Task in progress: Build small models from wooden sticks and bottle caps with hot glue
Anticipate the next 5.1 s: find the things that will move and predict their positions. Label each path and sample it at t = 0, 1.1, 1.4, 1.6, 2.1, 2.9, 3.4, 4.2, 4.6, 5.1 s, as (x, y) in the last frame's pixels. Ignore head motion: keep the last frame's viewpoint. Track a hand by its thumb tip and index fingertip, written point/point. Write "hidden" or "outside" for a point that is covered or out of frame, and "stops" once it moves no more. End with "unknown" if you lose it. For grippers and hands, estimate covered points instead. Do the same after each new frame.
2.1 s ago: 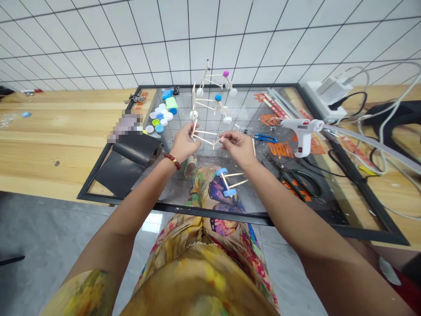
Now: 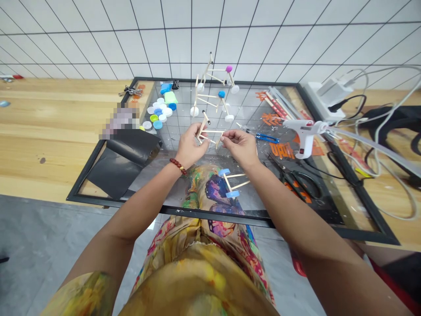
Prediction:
left hand: (206, 140)/(207, 129) (202, 141)/(204, 134) (201, 138)/(204, 134) (203, 135)/(203, 134) (202, 132)/(202, 134) (205, 131)/(205, 135) (209, 131)/(208, 135) (197, 135)/(199, 122) (201, 135)/(201, 131) (202, 140)/(204, 137)

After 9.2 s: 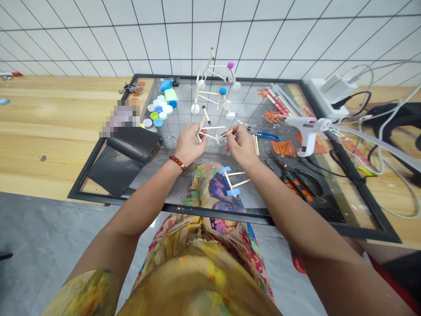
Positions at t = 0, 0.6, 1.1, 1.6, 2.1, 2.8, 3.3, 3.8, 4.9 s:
left hand: (201, 138)/(205, 135) (202, 139)/(206, 137) (202, 139)/(207, 137) (203, 139)/(206, 137) (203, 139)/(208, 136) (205, 140)/(208, 136) (211, 134)/(207, 129) stops
right hand: (224, 130)/(226, 135) (223, 134)/(225, 137) (224, 135)/(224, 137) (223, 136)/(223, 137) (222, 135)/(220, 139) (223, 137)/(220, 139) (222, 137)/(220, 138) (221, 138)/(219, 139) (228, 130)/(228, 133)

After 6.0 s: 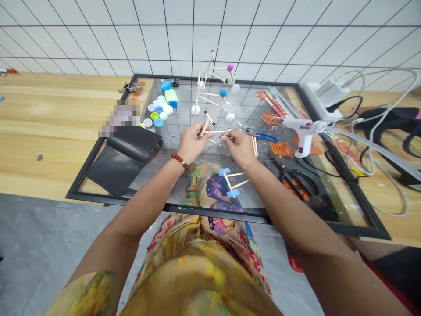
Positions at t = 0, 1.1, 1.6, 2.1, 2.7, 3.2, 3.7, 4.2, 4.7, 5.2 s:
left hand: (209, 135)/(209, 135) (209, 133)/(208, 134) (210, 126)/(209, 127) (211, 126)/(209, 126) (205, 126)/(204, 126) (208, 131)/(208, 131) (209, 133)/(207, 128) (205, 136)/(205, 137) stops

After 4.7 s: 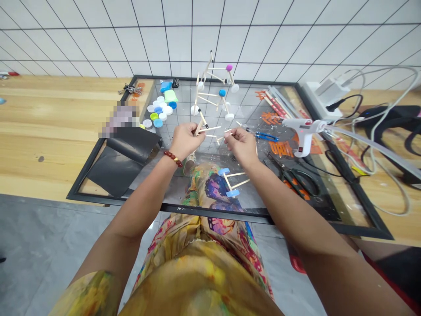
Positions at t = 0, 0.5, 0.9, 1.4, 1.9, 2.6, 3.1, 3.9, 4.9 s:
right hand: (225, 134)/(226, 137) (223, 137)/(222, 139) (224, 137)/(223, 138) (223, 137)/(223, 138) (223, 136)/(223, 141) (223, 134)/(222, 141) (221, 135)/(222, 141) (215, 138)/(220, 141) (220, 143)/(220, 140)

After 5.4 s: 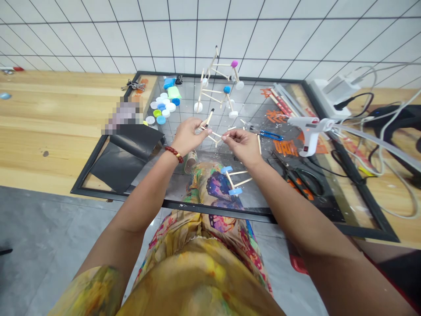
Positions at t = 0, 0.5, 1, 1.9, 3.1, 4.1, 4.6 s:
left hand: (208, 131)/(206, 133) (210, 130)/(205, 133) (209, 129)/(206, 120) (209, 124)/(206, 113) (207, 135)/(209, 125) (205, 134)/(208, 131) (206, 134)/(208, 130)

